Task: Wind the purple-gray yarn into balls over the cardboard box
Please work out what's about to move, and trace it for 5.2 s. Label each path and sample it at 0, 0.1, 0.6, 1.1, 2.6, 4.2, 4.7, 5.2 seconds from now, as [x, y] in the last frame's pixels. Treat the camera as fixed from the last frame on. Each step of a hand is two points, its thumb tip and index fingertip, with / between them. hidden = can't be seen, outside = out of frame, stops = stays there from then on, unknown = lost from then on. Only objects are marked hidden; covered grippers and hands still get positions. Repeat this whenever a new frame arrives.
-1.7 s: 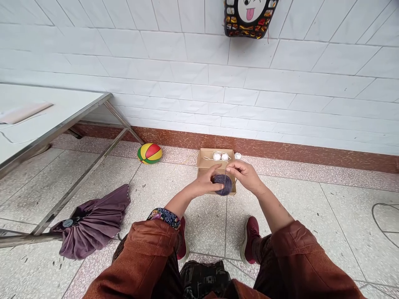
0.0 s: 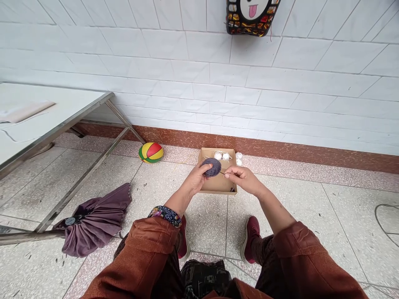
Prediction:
purple-gray yarn ball: [211, 167] [213, 171] [225, 176] [220, 164] [213, 168] hidden [220, 176] [215, 173]
left hand: [213, 165]/[214, 161] [215, 168]/[215, 163] [221, 170]/[229, 161] [220, 163]/[220, 160] [216, 170]/[214, 162] unknown
right hand: [224, 175]/[225, 179] [225, 176]/[224, 179] [230, 168]/[230, 174] [229, 174]/[229, 178] [224, 177]/[225, 182] [221, 177]/[221, 182] [225, 171]/[223, 175] [223, 172]/[222, 177]

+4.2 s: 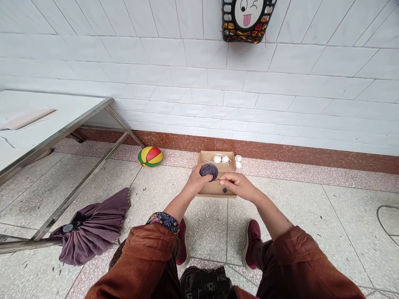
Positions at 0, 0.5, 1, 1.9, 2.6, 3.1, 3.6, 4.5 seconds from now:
purple-gray yarn ball: hidden [218, 181] [214, 178] [212, 176] [214, 171] [215, 177] [210, 168] [212, 167]
right hand: [220, 181]/[220, 186] [224, 175]/[222, 179] [222, 177]/[221, 181] [221, 178]/[220, 182] [224, 174]/[223, 179] [224, 177]/[223, 182] [224, 177]/[222, 177] [222, 181]/[221, 184]

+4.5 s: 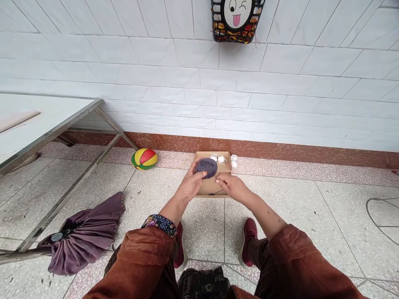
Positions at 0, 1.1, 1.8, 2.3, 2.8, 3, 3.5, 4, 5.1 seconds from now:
purple-gray yarn ball: [206, 168] [206, 176] [198, 168] [214, 181] [207, 174] [218, 188] [203, 168] [197, 167] hidden
left hand: [208, 173]/[205, 157] [209, 182]/[204, 162] [201, 171]/[198, 159] [207, 182]/[217, 165] [210, 178]/[204, 161] [216, 192]/[221, 171] [199, 171]/[205, 158] [200, 167]/[197, 161] unknown
right hand: [217, 181]/[215, 184] [216, 179]/[215, 183] [213, 184]/[212, 187] [221, 171]/[219, 175] [216, 183]/[216, 187] [223, 171]/[223, 175] [222, 174]/[220, 177] [216, 183]/[214, 187] [214, 187]/[215, 190]

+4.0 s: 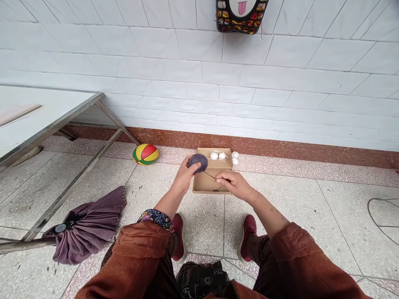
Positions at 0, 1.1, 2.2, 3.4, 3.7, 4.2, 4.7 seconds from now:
purple-gray yarn ball: [198, 163] hidden [209, 174] [209, 172] [219, 179] [216, 165] [219, 175]
right hand: [216, 179]/[214, 184] [215, 183]/[215, 186] [219, 175]/[219, 179] [223, 172]/[221, 176] [227, 165]/[227, 171] [224, 174]/[223, 177] [233, 168]/[231, 172]

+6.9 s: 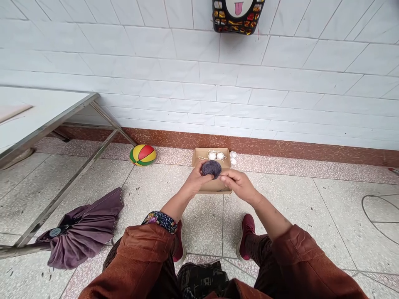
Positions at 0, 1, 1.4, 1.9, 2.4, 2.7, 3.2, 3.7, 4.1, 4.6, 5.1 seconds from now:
purple-gray yarn ball: [211, 169] [208, 164] [217, 179] [208, 164] [215, 181] [217, 186] [200, 169] [215, 186] [198, 164] [207, 177] [201, 165]
left hand: [215, 176]/[211, 161] [208, 167]/[208, 162] [218, 185]/[219, 169] [206, 168]/[210, 158] [216, 187]/[215, 164] [215, 193]/[222, 167] [204, 171]/[201, 161] [213, 193]/[219, 167] [198, 168]/[199, 157] [210, 184]/[208, 163] [199, 172]/[204, 154]
right hand: [220, 178]/[217, 182] [217, 183]/[214, 186] [227, 169]/[225, 172] [220, 175]/[217, 178] [223, 173]/[221, 177] [221, 168]/[221, 173] [208, 185]/[210, 189] [218, 168]/[217, 172] [213, 176]/[211, 179] [219, 171]/[217, 174] [217, 169]/[218, 175]

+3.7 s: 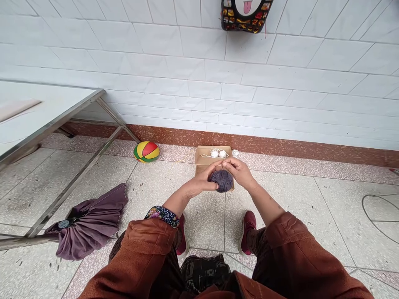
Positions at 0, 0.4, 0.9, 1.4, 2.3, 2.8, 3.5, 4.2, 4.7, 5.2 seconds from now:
purple-gray yarn ball: [221, 180] [205, 159] [212, 172] [208, 159] [221, 174] [215, 168] [208, 160] [211, 162] [208, 161] [217, 167]
left hand: [219, 187]/[224, 162] [205, 163]/[205, 152] [215, 179]/[213, 159] [207, 166]/[211, 149] [215, 176]/[222, 159] unknown
right hand: [223, 163]/[223, 167] [218, 171]/[216, 174] [225, 165]/[223, 169] [223, 164]/[223, 170] [223, 161]/[223, 165] [219, 168]/[219, 172] [217, 171]/[217, 175] [220, 165]/[220, 170] [215, 173]/[214, 176] [224, 161]/[223, 166]

